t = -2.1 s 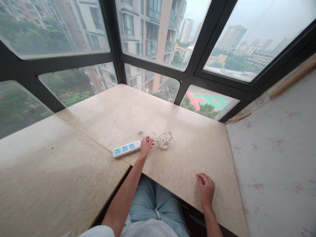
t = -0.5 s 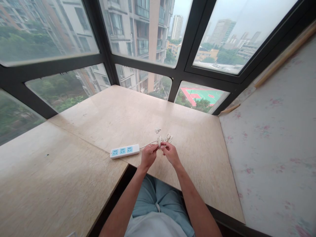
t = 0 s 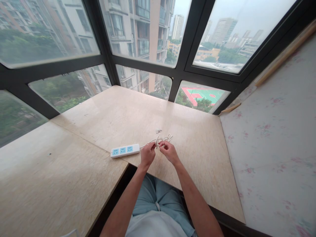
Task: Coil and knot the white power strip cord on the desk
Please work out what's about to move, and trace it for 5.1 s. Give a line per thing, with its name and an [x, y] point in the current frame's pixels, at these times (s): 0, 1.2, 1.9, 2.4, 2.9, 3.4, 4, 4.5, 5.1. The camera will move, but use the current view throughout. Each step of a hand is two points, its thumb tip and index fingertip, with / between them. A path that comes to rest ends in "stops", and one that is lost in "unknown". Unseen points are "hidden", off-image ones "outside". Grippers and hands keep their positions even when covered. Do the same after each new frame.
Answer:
white power strip with blue sockets and cord: [125, 151] [125, 150] [125, 151] [124, 151] [126, 150] [125, 150] [124, 152] [122, 153] [115, 153]
left hand: [153, 146]/[158, 143] [158, 146]/[159, 145] [149, 140]/[151, 142] [148, 146]/[149, 140] [150, 143]/[151, 139] [149, 144]/[150, 140] [149, 146]/[150, 143] [147, 147]/[149, 144] [140, 141]/[142, 139]
right hand: [160, 147]/[159, 147] [164, 149]/[162, 148] [174, 154]/[176, 153] [169, 159]/[168, 159] [158, 157]/[158, 154] [151, 149]/[149, 148] [150, 130]/[155, 132] [155, 120]/[155, 118] [204, 130]/[195, 133]

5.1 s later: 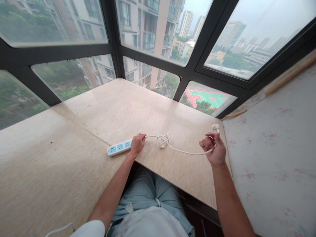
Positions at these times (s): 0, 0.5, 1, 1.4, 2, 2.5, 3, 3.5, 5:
white power strip with blue sockets and cord: [121, 147] [121, 142] [120, 136] [124, 134] [122, 135] [121, 137] stops
left hand: [145, 138]/[147, 136] [141, 134]/[144, 133] [138, 129]/[140, 131] [149, 132]/[152, 128] [163, 144]/[165, 143] [161, 157]/[165, 151] [157, 157]/[165, 153] [158, 149]/[163, 145] [152, 138]/[153, 130]
right hand: [217, 134]/[206, 135] [228, 159]/[223, 159] [226, 156]/[222, 156] [209, 161]/[206, 160] [199, 157]/[195, 158] [197, 169]/[194, 174] [174, 149]/[173, 141] [166, 145]/[164, 143] [172, 148]/[171, 147]

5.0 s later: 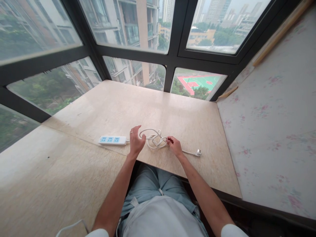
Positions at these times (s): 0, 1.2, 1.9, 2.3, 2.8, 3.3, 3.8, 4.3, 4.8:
white power strip with blue sockets and cord: [113, 140] [113, 140] [114, 141] [113, 141] [119, 141] [119, 141] [115, 141] [112, 140] [105, 139]
left hand: [144, 134]/[143, 126] [138, 129]/[138, 122] [145, 127]/[147, 129] [123, 121]/[124, 122] [114, 114]/[111, 115] [122, 108]/[120, 111] [128, 125]/[125, 121] [130, 143]/[132, 141] [124, 135]/[126, 134]
right hand: [167, 140]/[166, 139] [167, 138]/[165, 137] [167, 138]/[166, 138] [167, 139]/[167, 138] [168, 140]/[167, 140] [167, 140]/[167, 140] [170, 140]/[170, 139] [138, 151]/[134, 146] [150, 148]/[145, 149]

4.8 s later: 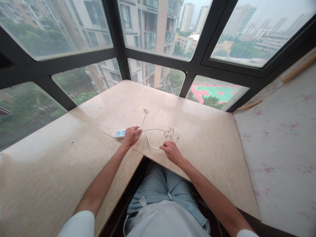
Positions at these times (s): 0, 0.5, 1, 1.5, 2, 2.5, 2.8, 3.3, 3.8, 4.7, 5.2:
white power strip with blue sockets and cord: [124, 134] [122, 134] [125, 134] [122, 134] [114, 132] [109, 131] [108, 131] [110, 130] [110, 130] [125, 131] [124, 133]
left hand: [141, 132]/[142, 131] [139, 133]/[140, 133] [146, 137]/[147, 134] [144, 132]/[145, 132] [135, 129]/[136, 130] [129, 129]/[129, 130] [128, 128]/[127, 128] [130, 127]/[133, 124] [169, 139]/[169, 136] [177, 145]/[181, 145] [180, 143]/[181, 143]
right hand: [165, 149]/[160, 149] [199, 143]/[191, 140] [161, 150]/[159, 148] [184, 155]/[181, 155] [215, 149]/[211, 151] [221, 148]/[219, 145] [224, 148]/[221, 146] [230, 145]/[227, 143] unknown

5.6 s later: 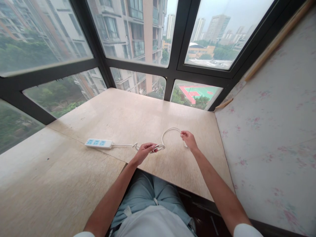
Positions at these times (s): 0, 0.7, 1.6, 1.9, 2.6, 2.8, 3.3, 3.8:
right hand: [180, 135]/[180, 134] [162, 154]/[163, 159] [173, 153]/[175, 151] [166, 149]/[165, 153] [185, 171]/[185, 172] [180, 164]/[181, 160] [164, 148]/[163, 152] [187, 164]/[185, 165]

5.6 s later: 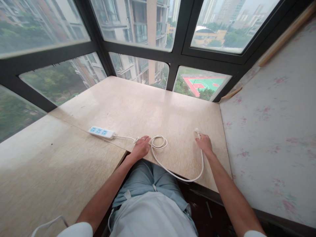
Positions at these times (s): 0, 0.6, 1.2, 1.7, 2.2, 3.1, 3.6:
left hand: [148, 145]/[152, 139] [151, 144]/[152, 144] [152, 144]/[152, 142] [150, 135]/[149, 136] [146, 128]/[145, 129] [146, 129]/[145, 129] [148, 131]/[149, 126]
right hand: [196, 137]/[196, 136] [161, 139]/[160, 134] [170, 130]/[172, 127] [184, 134]/[187, 132] [188, 142]/[186, 141] [226, 138]/[221, 135] [208, 143]/[207, 142]

